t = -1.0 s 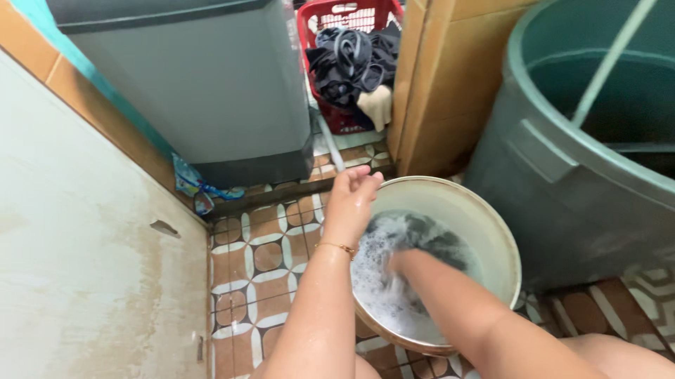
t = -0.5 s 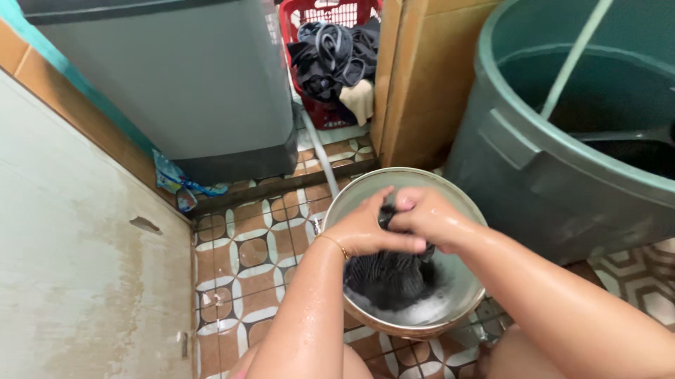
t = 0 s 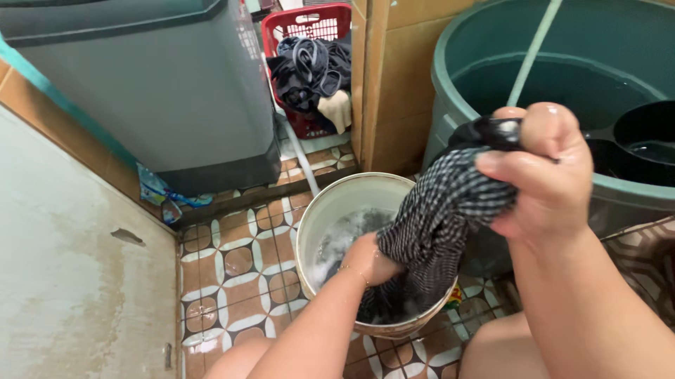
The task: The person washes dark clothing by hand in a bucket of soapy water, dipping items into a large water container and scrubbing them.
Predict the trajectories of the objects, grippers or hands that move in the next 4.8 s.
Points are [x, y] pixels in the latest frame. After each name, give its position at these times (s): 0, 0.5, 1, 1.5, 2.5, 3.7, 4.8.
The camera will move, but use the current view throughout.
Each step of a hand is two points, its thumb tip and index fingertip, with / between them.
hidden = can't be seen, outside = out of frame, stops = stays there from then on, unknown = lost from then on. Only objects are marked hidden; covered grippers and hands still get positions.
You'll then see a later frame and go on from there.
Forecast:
black-and-white checkered garment: [441, 216] [378, 249] [386, 287] [386, 287] [386, 287] [386, 287] [410, 197]
plain black garment: [487, 134] [399, 212] [347, 211] [361, 198] [413, 228] hidden hidden
left hand: [402, 264]/[397, 237] [363, 196]/[360, 189] [339, 166]/[345, 175] [316, 175]/[340, 186] [430, 251]/[425, 238] [402, 203]/[381, 189] [397, 244]/[382, 209]
right hand: [484, 161]/[540, 161] [412, 237]/[399, 176] [363, 259]/[352, 187] [386, 177]/[399, 151] [397, 200]/[390, 204] [440, 280]/[420, 244] [459, 155]/[430, 154]

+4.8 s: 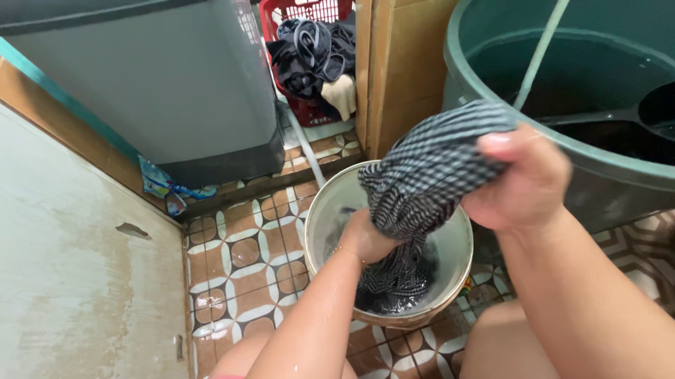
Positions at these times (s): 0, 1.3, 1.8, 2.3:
black-and-white checkered garment: [422, 189] [396, 197] [392, 240] outside
left hand: [406, 236]/[390, 201] [370, 196]/[392, 199] [415, 262]/[410, 257] outside/[644, 240]
right hand: [476, 145]/[445, 145] [422, 171]/[408, 141] [389, 212]/[393, 173] outside

